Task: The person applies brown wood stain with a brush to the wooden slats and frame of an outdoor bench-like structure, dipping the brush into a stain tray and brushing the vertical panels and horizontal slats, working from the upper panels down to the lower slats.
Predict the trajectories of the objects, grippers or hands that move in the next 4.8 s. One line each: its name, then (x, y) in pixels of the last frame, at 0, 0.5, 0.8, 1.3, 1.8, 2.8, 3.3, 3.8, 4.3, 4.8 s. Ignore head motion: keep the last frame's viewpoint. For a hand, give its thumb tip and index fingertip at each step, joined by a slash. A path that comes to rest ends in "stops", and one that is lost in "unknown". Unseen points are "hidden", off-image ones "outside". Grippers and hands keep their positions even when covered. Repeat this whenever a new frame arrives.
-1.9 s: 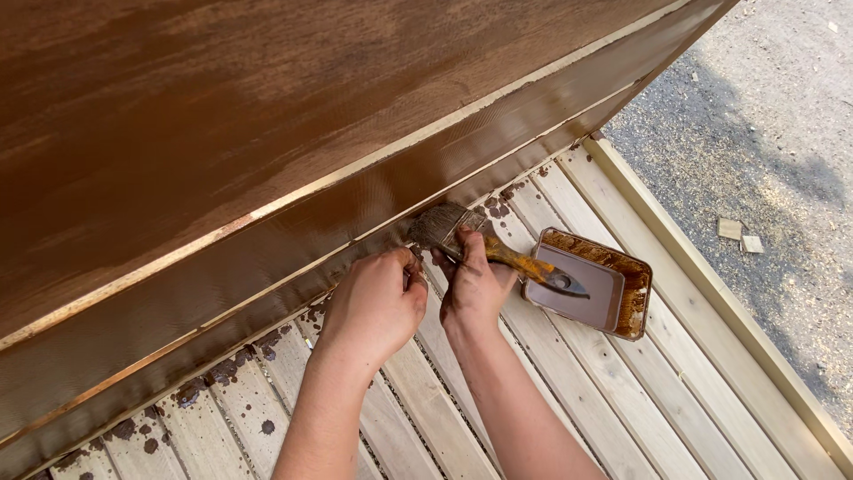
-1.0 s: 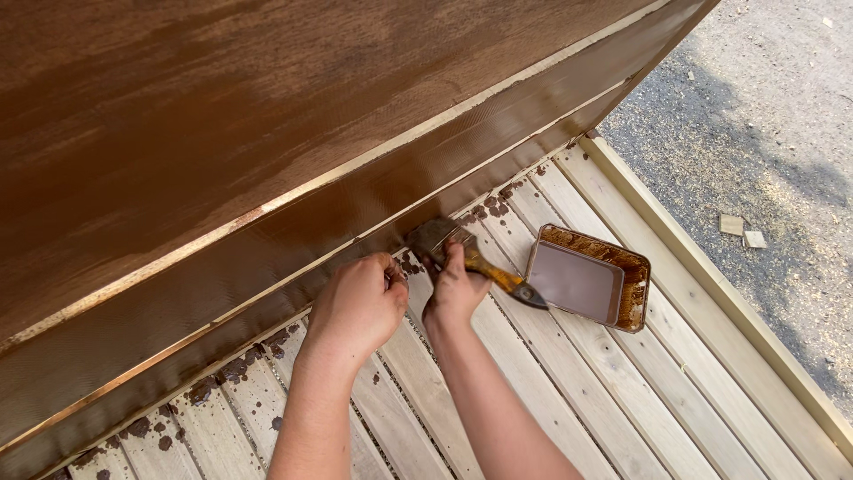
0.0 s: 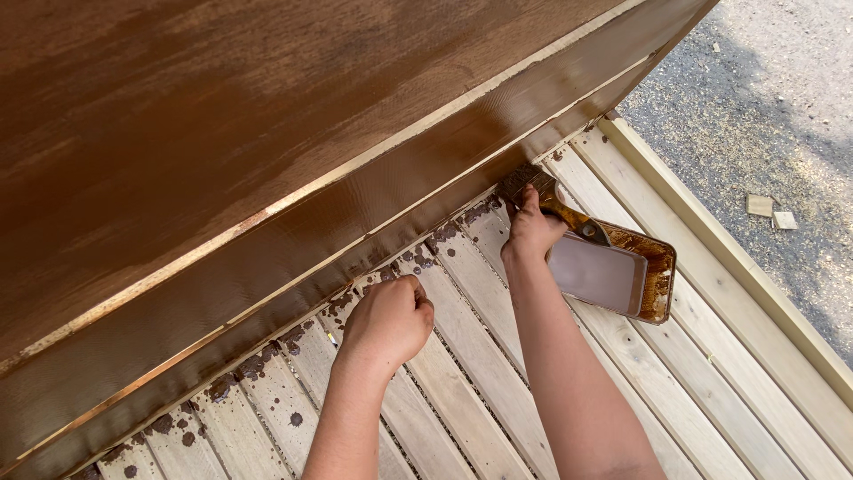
paintbrush with yellow handle: (553, 207) (529, 217) (575, 180) (668, 153) (671, 227) (559, 116) (244, 290) (98, 443) (156, 369) (163, 414)
rectangular plastic stain tray: (608, 271) (608, 271) (608, 271) (614, 275) (598, 277) (538, 256) outside outside outside outside
left hand: (423, 309)/(420, 312) (423, 301)/(420, 305) (425, 303)/(422, 304) (545, 268)/(534, 246) (535, 266)/(525, 254) (416, 267)/(409, 248) (157, 415)/(161, 390) outside outside outside
right hand: (528, 190)/(544, 197) (501, 203)/(525, 208) (548, 167)/(562, 176) (631, 176)/(630, 155) (631, 235)/(635, 209) (518, 155)/(515, 118) (180, 373)/(160, 312) outside/(72, 466) (124, 408)/(136, 387) (137, 446)/(146, 422)

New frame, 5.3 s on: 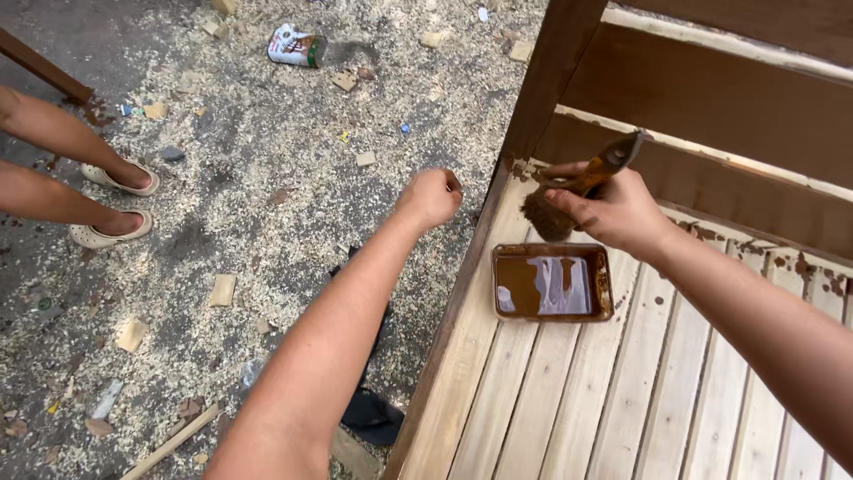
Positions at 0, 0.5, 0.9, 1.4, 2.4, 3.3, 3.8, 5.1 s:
paintbrush with yellow handle: (582, 184) (585, 155) (667, 151) (794, 174) (793, 21) outside outside hidden
left hand: (457, 200)/(459, 193) (477, 185)/(476, 183) (537, 187)/(524, 193) (592, 179)/(585, 184) outside outside outside outside
right hand: (548, 195)/(544, 175) (558, 175)/(548, 157) (639, 160)/(630, 137) (745, 170)/(737, 145) outside outside outside unknown

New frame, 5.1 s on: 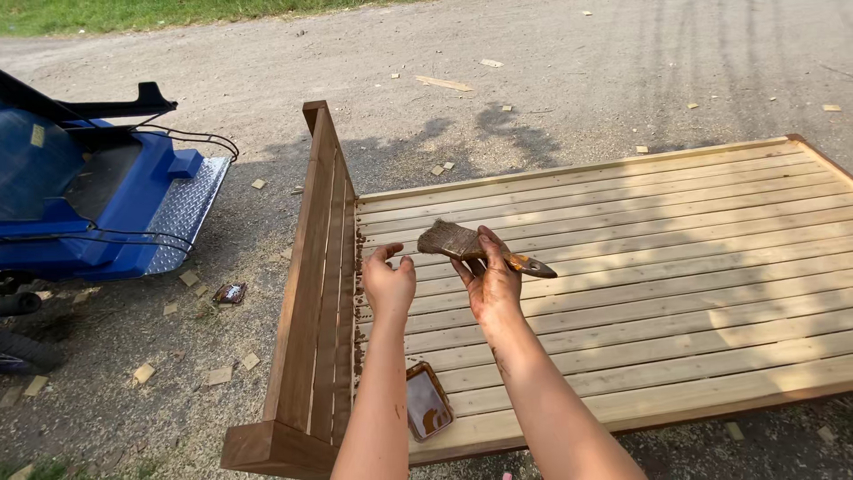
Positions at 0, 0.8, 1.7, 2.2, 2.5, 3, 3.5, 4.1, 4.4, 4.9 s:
paintbrush with yellow handle: (485, 251) (536, 269) (594, 287) (542, 296) (497, 313) (486, 336) (498, 325) (484, 329) (487, 325) (494, 336)
rectangular plastic stain tray: (425, 401) (425, 401) (425, 401) (425, 401) (425, 401) (422, 407) (447, 366) (457, 332) stops
left hand: (407, 259)/(398, 248) (450, 260)/(445, 249) (462, 280)/(457, 272) (380, 325)/(373, 315) (376, 384)/(363, 376) (408, 431)/(390, 425) (431, 394)/(424, 388) (451, 357)/(443, 357) (451, 375)/(440, 372) (447, 396)/(438, 389)
right hand: (485, 239)/(482, 232) (535, 256)/(533, 247) (601, 281)/(599, 267) (544, 282)/(539, 276) (491, 306)/(489, 301) (481, 331)/(478, 327) (486, 324)/(487, 313) (472, 330)/(467, 320) (476, 327)/(473, 315) (483, 333)/(483, 323)

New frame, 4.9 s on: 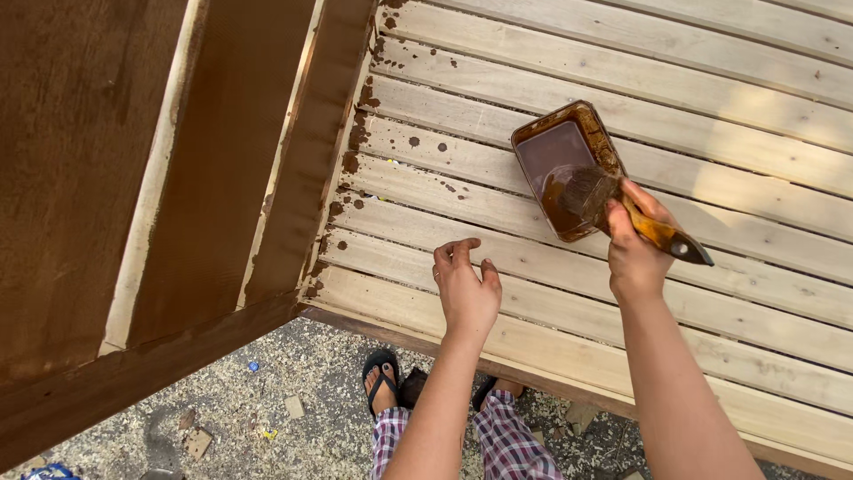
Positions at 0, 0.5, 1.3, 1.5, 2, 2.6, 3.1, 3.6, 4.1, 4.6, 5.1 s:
paintbrush with yellow handle: (633, 216) (392, 296) (393, 297) (371, 296) (410, 295) (483, 340) (444, 327) (404, 308) (605, 368) (416, 347) (413, 328)
left hand: (486, 268)/(478, 248) (345, 341)/(348, 326) (324, 352)/(329, 339) (330, 359)/(336, 342) (338, 350)/(343, 335) (339, 357)/(344, 342) (336, 345)/(341, 331) (330, 339)/(334, 325) (353, 340)/(356, 326) (343, 335)/(344, 322) (345, 341)/(348, 327)
right hand: (614, 199)/(626, 179) (371, 291)/(378, 270) (367, 294)/(374, 273) (359, 292)/(367, 270) (385, 291)/(392, 273) (461, 344)/(457, 320) (427, 334)/(422, 312) (397, 312)/(403, 290) (578, 352)/(594, 333) (421, 358)/(405, 326) (409, 336)/(402, 306)

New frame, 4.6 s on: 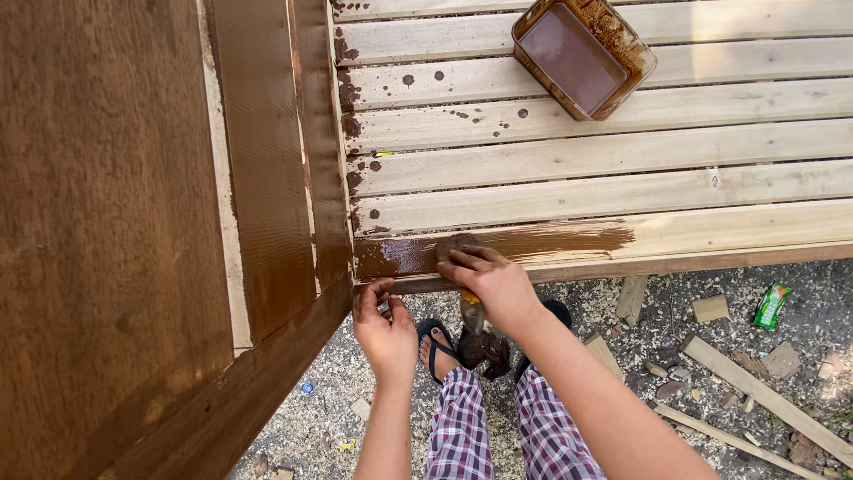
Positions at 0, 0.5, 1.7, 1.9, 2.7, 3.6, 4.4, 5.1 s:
paintbrush with yellow handle: (467, 283) (458, 264) (492, 210) (414, 238) (473, 218) (432, 246) (446, 239) (553, 249)
left hand: (392, 297)/(389, 284) (396, 303)/(393, 289) (400, 295)/(397, 283) (395, 297)/(392, 284) (396, 298)/(393, 285) (401, 298)/(400, 288) (412, 282)/(410, 268) (458, 281)/(457, 263)
right hand: (475, 291)/(449, 266) (456, 274)/(439, 246) (494, 195)/(498, 198) (422, 232)/(422, 229) (476, 212)/(476, 212) (456, 266)/(444, 245) (463, 253)/(456, 235) (562, 259)/(557, 243)

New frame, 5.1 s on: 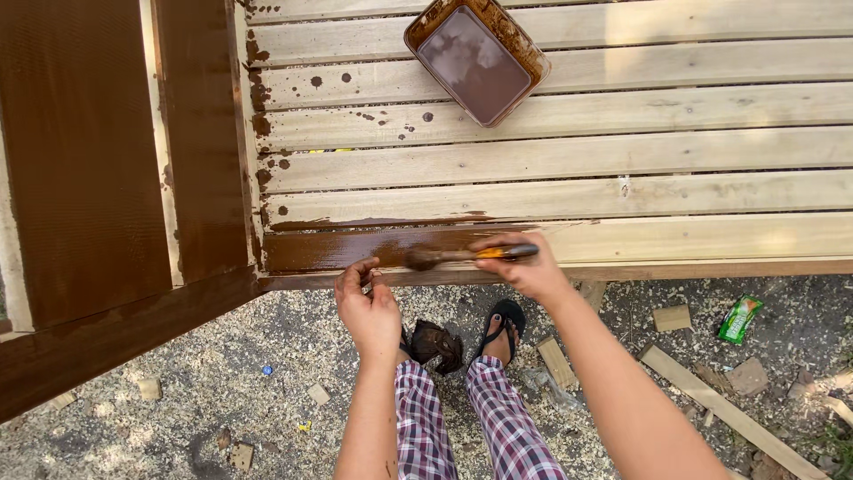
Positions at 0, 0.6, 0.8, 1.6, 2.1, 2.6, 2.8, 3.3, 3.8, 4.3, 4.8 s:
paintbrush with yellow handle: (471, 255) (600, 240) (602, 231) (429, 256) (489, 251) (519, 245) (405, 253) (493, 249) (336, 240) (685, 244) (600, 111)
left hand: (374, 281)/(373, 264) (389, 272)/(386, 258) (378, 276)/(374, 263) (376, 293)/(372, 278) (364, 286)/(357, 268) (329, 287)/(325, 272) (324, 289)/(320, 275) (334, 291)/(329, 278) (322, 301)/(316, 283) (458, 201)/(449, 193) (458, 147)/(446, 139)
right hand: (478, 265)/(475, 249) (640, 232)/(617, 230) (631, 219)/(622, 213) (461, 269)/(447, 251) (516, 265)/(493, 243) (550, 252)/(525, 239) (441, 263)/(423, 244) (507, 265)/(507, 245) (348, 258)/(357, 247) (701, 256)/(702, 244) (625, 143)/(621, 129)

